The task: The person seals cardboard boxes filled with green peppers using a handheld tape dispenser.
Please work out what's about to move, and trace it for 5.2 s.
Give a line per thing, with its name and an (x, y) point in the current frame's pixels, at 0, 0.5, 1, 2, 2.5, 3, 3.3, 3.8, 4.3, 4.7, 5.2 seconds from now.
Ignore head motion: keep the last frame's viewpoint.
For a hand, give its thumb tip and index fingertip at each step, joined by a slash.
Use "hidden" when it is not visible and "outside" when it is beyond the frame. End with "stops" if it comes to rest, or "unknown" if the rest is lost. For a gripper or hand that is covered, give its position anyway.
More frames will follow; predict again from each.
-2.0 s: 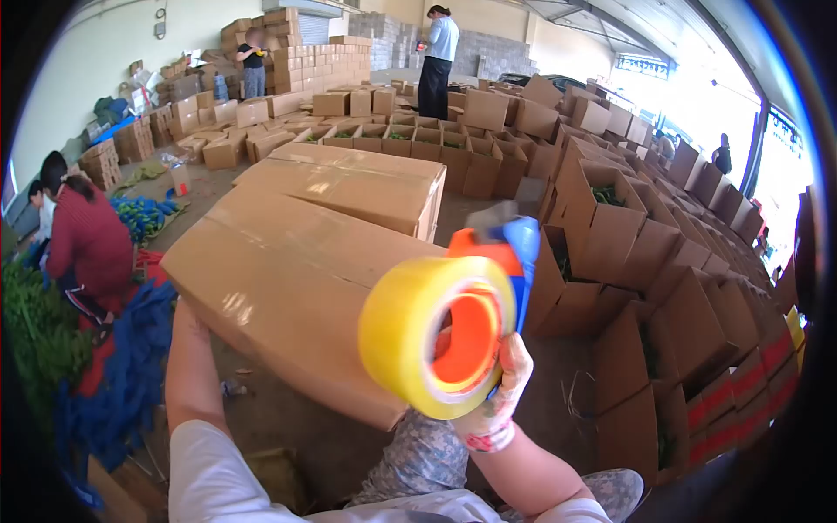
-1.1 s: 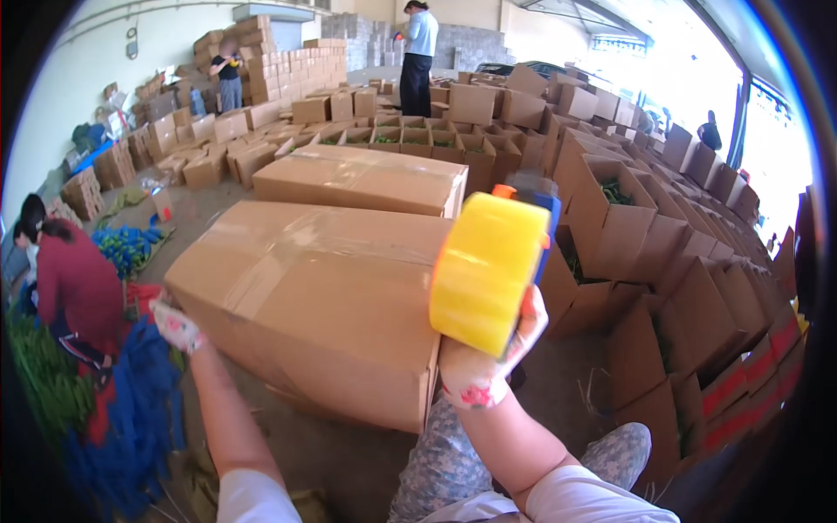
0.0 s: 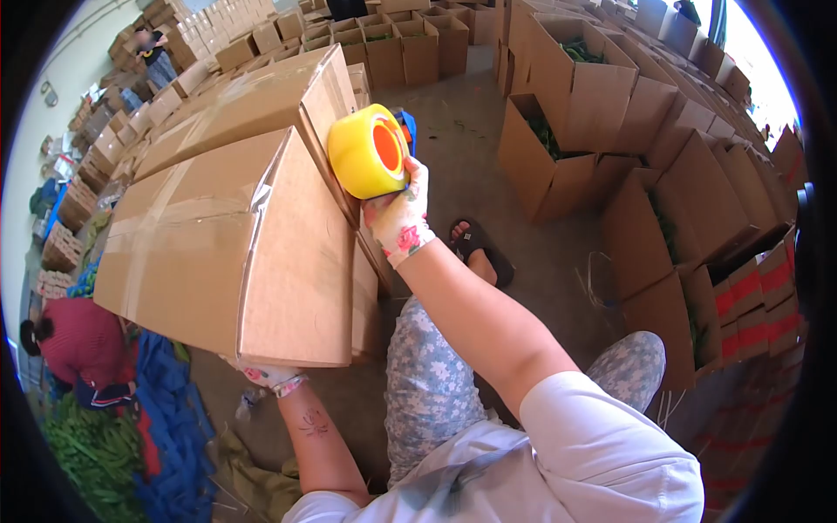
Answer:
blue and orange tape dispenser with yellow roll: (373, 150) (378, 158) (587, 267) (654, 356) (635, 403) (674, 369) (653, 380) (652, 373) stops
taped cardboard box: (222, 255) (228, 247) (309, 246) stops
cardboard box of green peppers: (645, 233) (645, 233) (645, 233) (616, 246) (584, 325) (572, 330) stops
left hand: (230, 343)/(234, 319) (219, 340)/(217, 316) (386, 373)/(339, 389) (616, 285)/(610, 275) (566, 381)/(565, 375) (571, 375)/(588, 381) (529, 331)/(559, 308) (508, 315)/(523, 301) (532, 324)/(543, 305) (523, 320)/(530, 301) (548, 358)/(578, 346)
right hand: (412, 155)/(389, 142) (412, 166)/(380, 154) (601, 277)/(592, 243) (661, 387)/(655, 349) (645, 425)/(648, 387) (681, 383)/(689, 355) (659, 397)/(667, 364) stops

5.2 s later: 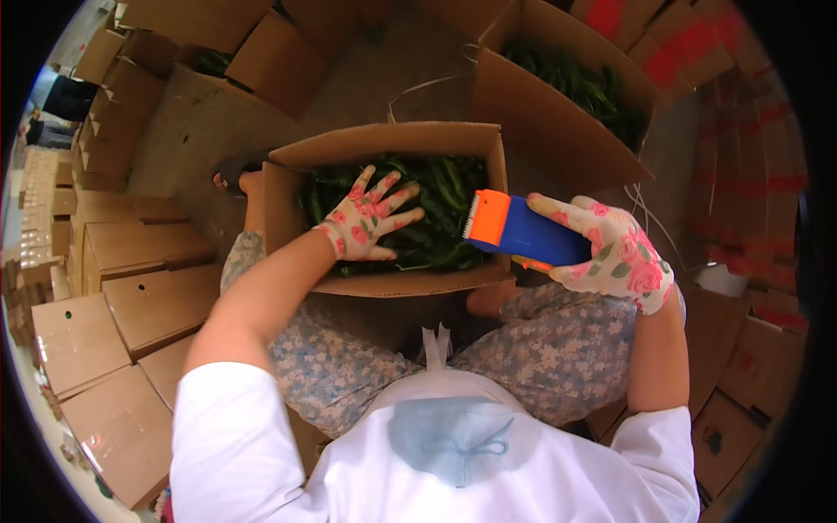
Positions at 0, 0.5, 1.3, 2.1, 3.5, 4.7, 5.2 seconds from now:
blue and orange tape dispenser with yellow roll: (523, 231) (448, 204) (431, 169) (374, 118) (408, 192) (361, 188) (357, 194)
cardboard box of green peppers: (388, 209) (377, 216) (391, 221) (402, 202) (379, 206) (412, 198) (406, 202)
left hand: (393, 264)/(421, 220) (290, 225)/(283, 219) (277, 197)/(294, 197) (397, 262)/(393, 199) (360, 173)/(383, 180) (330, 188)/(339, 191) (356, 121)/(367, 123)
right hand: (567, 260)/(545, 195) (472, 230)/(456, 187) (422, 146)/(423, 124) (388, 93)/(376, 104) (440, 219)/(404, 185) (393, 215)/(366, 180) (385, 218)/(357, 188)

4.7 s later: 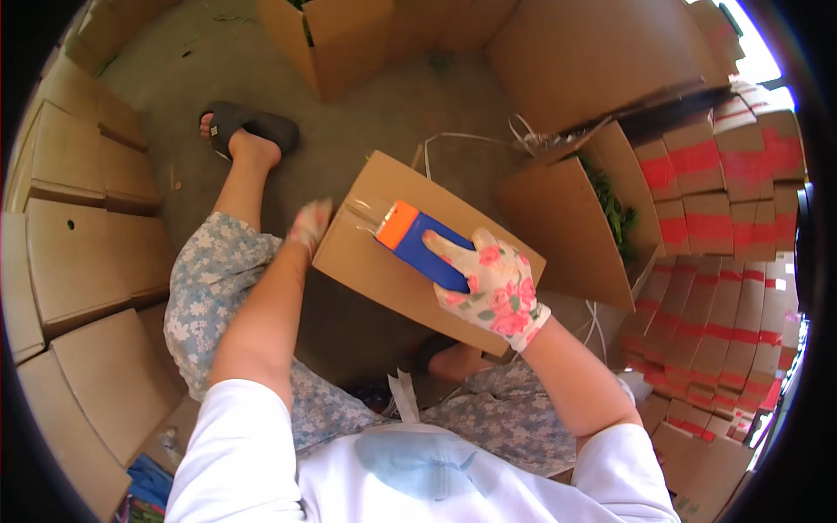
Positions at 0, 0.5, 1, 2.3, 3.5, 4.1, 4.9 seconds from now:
blue and orange tape dispenser with yellow roll: (425, 245) (421, 251) (439, 248) (553, 331) hidden (609, 371) (515, 252)
cardboard box of green peppers: (425, 252) (446, 267) (451, 271) (470, 267) hidden (469, 266) (418, 291)
left hand: (333, 199)/(336, 204) (437, 163)/(432, 164) (491, 193)/(453, 197) (464, 241)/(477, 204) unknown
right hand: (452, 289)/(433, 239) (441, 289)/(423, 244) (451, 281)/(441, 244) (562, 352)/(560, 331) unknown

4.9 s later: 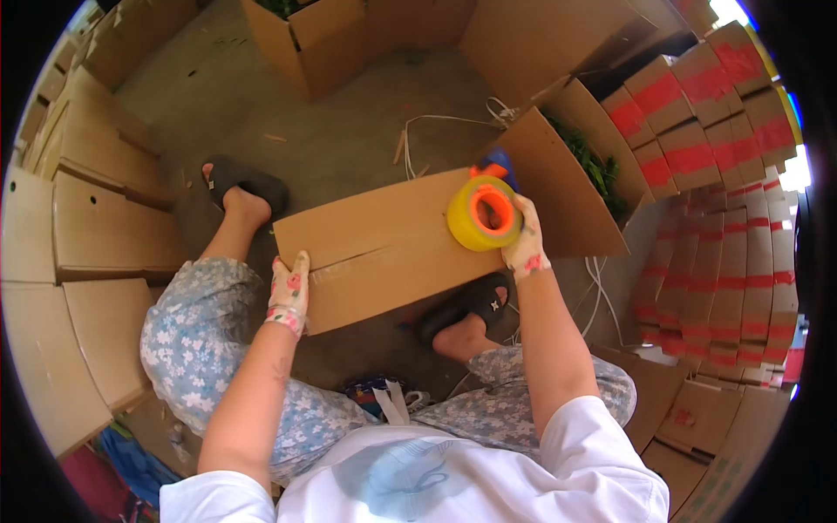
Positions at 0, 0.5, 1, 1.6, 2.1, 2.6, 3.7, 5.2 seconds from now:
blue and orange tape dispenser with yellow roll: (485, 205) (448, 230) (433, 337) (486, 366) (364, 217) (438, 327) (521, 265) (516, 248)
cardboard box of green peppers: (390, 248) (383, 274) (397, 306) (429, 307) (364, 243) (353, 197) (376, 238) (174, 70)
left hand: (304, 254)/(285, 257) (357, 266)/(333, 241) (410, 268)/(403, 282) (381, 255)/(382, 252) (379, 303)/(355, 250) (306, 165)/(280, 149) (372, 320)/(385, 275) (535, 160)/(553, 141)
right hand: (515, 193)/(497, 187) (479, 249)/(488, 176) (450, 386)/(458, 345) (490, 399)/(492, 362) (351, 217)/(367, 189) (436, 364)/(449, 324) (548, 266)/(523, 252) (532, 310)/(539, 232)

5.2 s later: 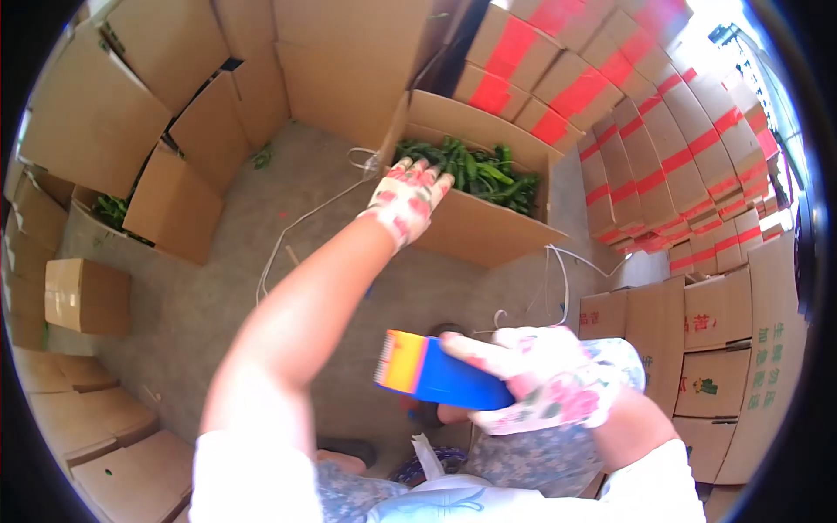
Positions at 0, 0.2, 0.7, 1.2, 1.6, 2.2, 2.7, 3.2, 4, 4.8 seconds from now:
blue and orange tape dispenser with yellow roll: (438, 373) (504, 387) (526, 378) (473, 338) (440, 347) (484, 349) (493, 349) (515, 351) (378, 398) (345, 399)
cardboard box of green peppers: (473, 183) (474, 189) (325, 393) (347, 412) (338, 416) (338, 427) (338, 427) (338, 427) (340, 437) (328, 392)
left hand: (420, 216)/(427, 183) (435, 244)/(423, 236) (256, 440)/(242, 427) (238, 446)/(239, 444) (363, 384)/(358, 357) (367, 441)/(369, 403) (404, 399)/(396, 361) (416, 375)/(407, 347) (309, 446)/(301, 424) (290, 410)/(264, 400)
right hand: (481, 412)/(451, 345) (546, 415)/(529, 340) (554, 392)/(542, 334) (466, 360)/(496, 309) (421, 394)/(470, 319) (481, 370)/(515, 312) (493, 370)/(525, 317) (520, 373)/(543, 320) (404, 414)/(388, 374) (390, 412)/(360, 373)

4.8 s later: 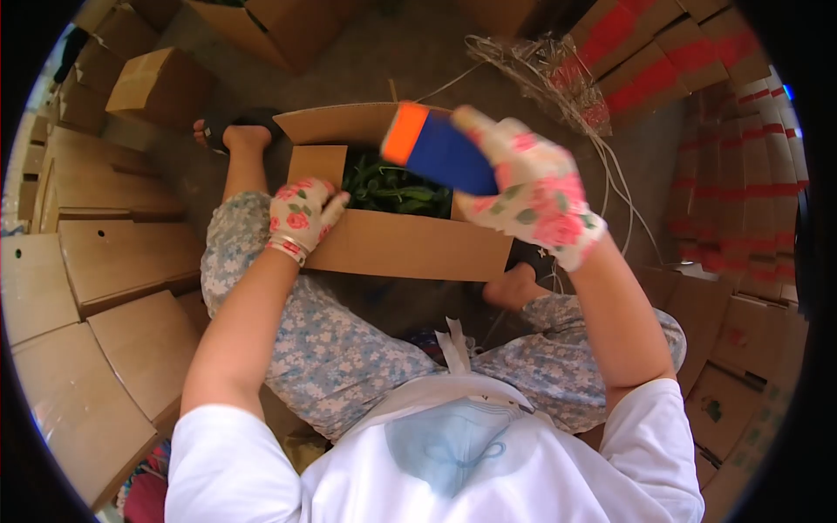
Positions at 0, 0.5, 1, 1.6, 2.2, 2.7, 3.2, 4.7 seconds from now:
blue and orange tape dispenser with yellow roll: (438, 153) (462, 217) (480, 187) (476, 182) (465, 129) (437, 118) (441, 188) (422, 188)
cardboard box of green peppers: (392, 196) (433, 179) (413, 204) (427, 211) (425, 205) (408, 193) (394, 198) (422, 195)
left hand: (344, 198)/(320, 184) (363, 160)/(323, 138) (336, 168)/(316, 142) (405, 200)/(423, 152) (407, 275)/(419, 207) (415, 251)/(416, 186) (411, 243)/(406, 188) (346, 157)/(342, 154)
right hand: (475, 193)/(470, 126) (491, 234)/(496, 171) (486, 192)/(496, 150) (481, 192)/(496, 143) (479, 101)/(473, 97) (469, 101)/(449, 103) (473, 223)/(449, 173) (453, 223)/(426, 176)

